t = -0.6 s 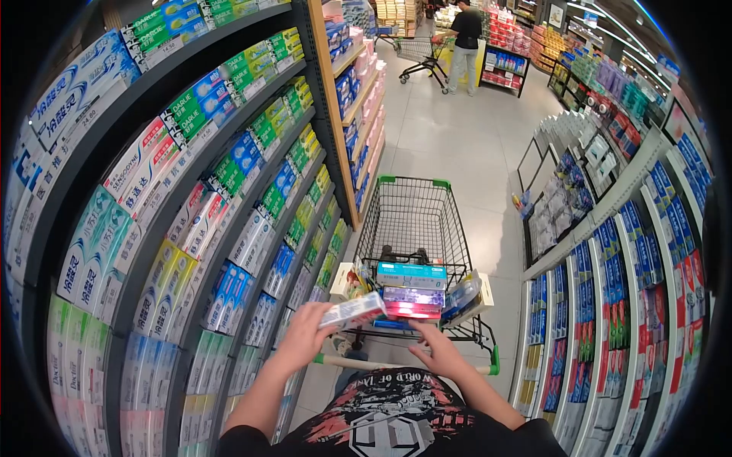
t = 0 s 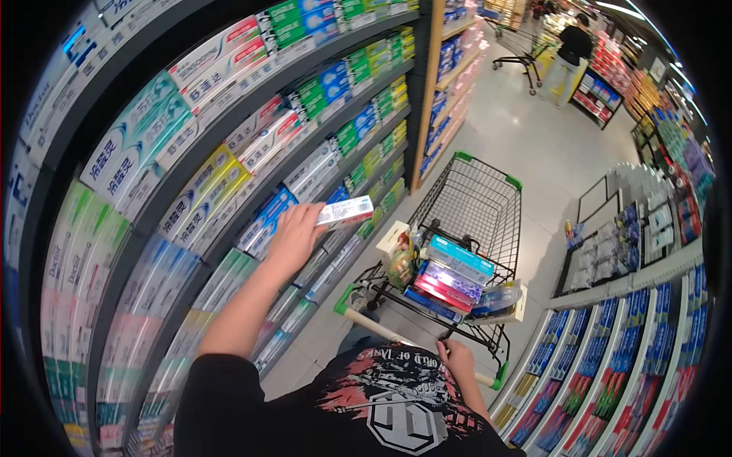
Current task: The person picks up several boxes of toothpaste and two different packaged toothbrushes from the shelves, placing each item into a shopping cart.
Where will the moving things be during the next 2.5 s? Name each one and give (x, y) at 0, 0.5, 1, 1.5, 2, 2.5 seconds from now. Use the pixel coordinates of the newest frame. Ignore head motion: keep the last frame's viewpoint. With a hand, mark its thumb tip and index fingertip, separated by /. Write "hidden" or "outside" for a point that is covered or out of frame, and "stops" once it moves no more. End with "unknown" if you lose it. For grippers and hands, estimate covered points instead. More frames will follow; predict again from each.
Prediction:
white and red toothpaste box: (342, 213) (277, 126) (265, 114) stops
left hand: (321, 229)/(321, 205) (262, 146)/(255, 130) (261, 133)/(251, 126) (261, 130)/(251, 131) (274, 120)/(249, 120) (282, 116)/(250, 115)

